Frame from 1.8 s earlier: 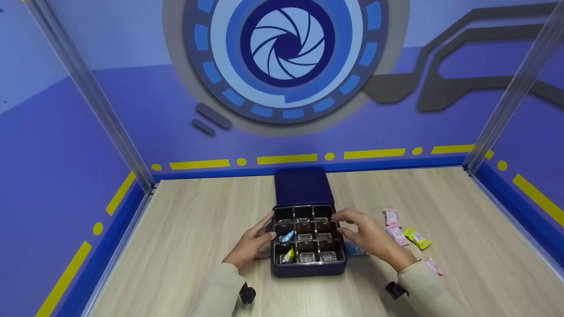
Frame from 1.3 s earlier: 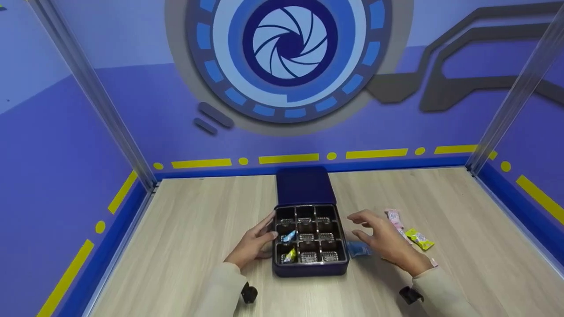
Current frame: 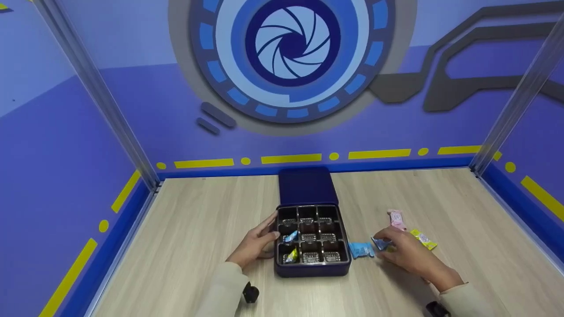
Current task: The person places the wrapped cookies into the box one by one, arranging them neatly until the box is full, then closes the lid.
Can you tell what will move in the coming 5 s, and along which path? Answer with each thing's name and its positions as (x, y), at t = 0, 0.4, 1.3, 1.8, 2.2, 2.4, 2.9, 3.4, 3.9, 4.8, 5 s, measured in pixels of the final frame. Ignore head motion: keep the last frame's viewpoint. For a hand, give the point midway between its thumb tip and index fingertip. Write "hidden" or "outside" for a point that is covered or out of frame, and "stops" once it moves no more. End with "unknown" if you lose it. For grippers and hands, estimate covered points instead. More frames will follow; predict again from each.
yellow wrapped cookie: hidden (390, 254) (390, 258) (391, 257) (390, 254) (390, 252) (388, 253) (388, 253) (384, 248) (363, 237) (358, 235)
right hand: (378, 249) (386, 258) (390, 261) (393, 263) (391, 260) (388, 256) (388, 254) (388, 256) (384, 251) (363, 241) (359, 239)

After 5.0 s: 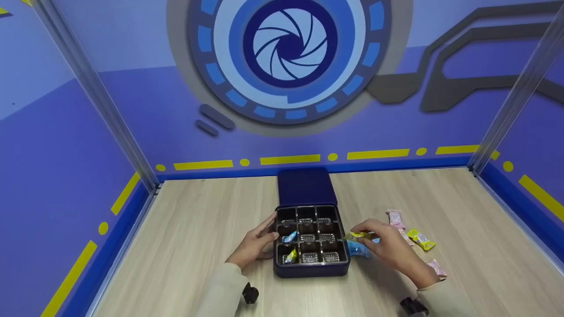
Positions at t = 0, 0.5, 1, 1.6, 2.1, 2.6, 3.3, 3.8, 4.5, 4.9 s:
yellow wrapped cookie: (357, 235) (346, 236) (337, 238) (332, 239) (329, 240) stops
right hand: (358, 239) (346, 240) (338, 242) (334, 244) (330, 245) stops

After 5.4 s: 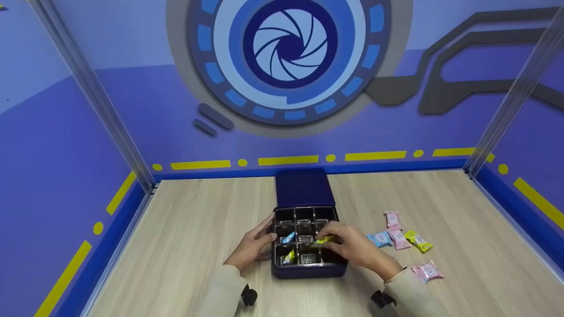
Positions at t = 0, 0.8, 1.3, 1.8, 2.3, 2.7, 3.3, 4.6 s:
yellow wrapped cookie: (322, 241) (314, 247) (312, 250) (311, 252) (309, 254) stops
right hand: (322, 245) (316, 250) (312, 253) (310, 256) (309, 259) stops

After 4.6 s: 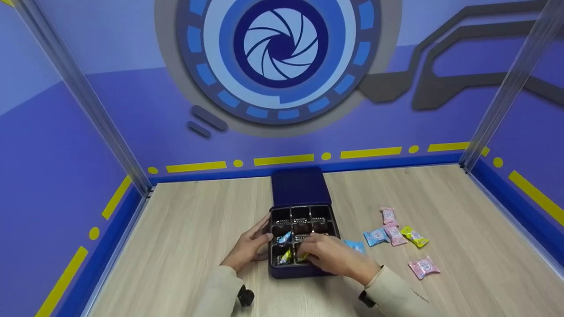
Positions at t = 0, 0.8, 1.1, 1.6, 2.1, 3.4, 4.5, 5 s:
right hand: (305, 260) (305, 260) (305, 260) (305, 260) (305, 260) (306, 259) (310, 252) (319, 246)

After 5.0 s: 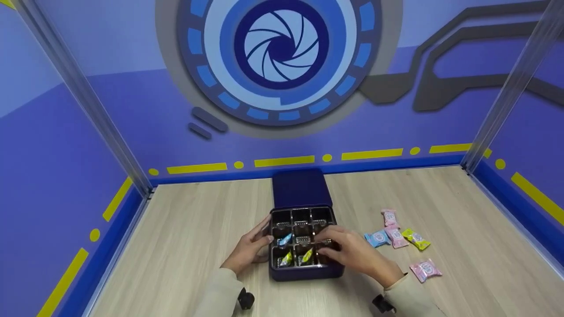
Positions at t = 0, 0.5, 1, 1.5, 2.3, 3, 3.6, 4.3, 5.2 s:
right hand: (320, 248) (331, 244) (343, 241) (361, 232) (384, 229) (397, 227) (408, 230) (414, 239) (418, 243)

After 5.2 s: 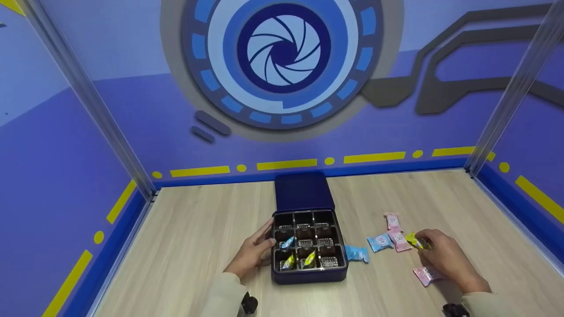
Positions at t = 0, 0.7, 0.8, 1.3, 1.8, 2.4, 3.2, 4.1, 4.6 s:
right hand: (421, 246) (424, 247) (424, 246) (425, 243) (425, 241) (425, 242) (425, 242) (415, 239) (409, 239)

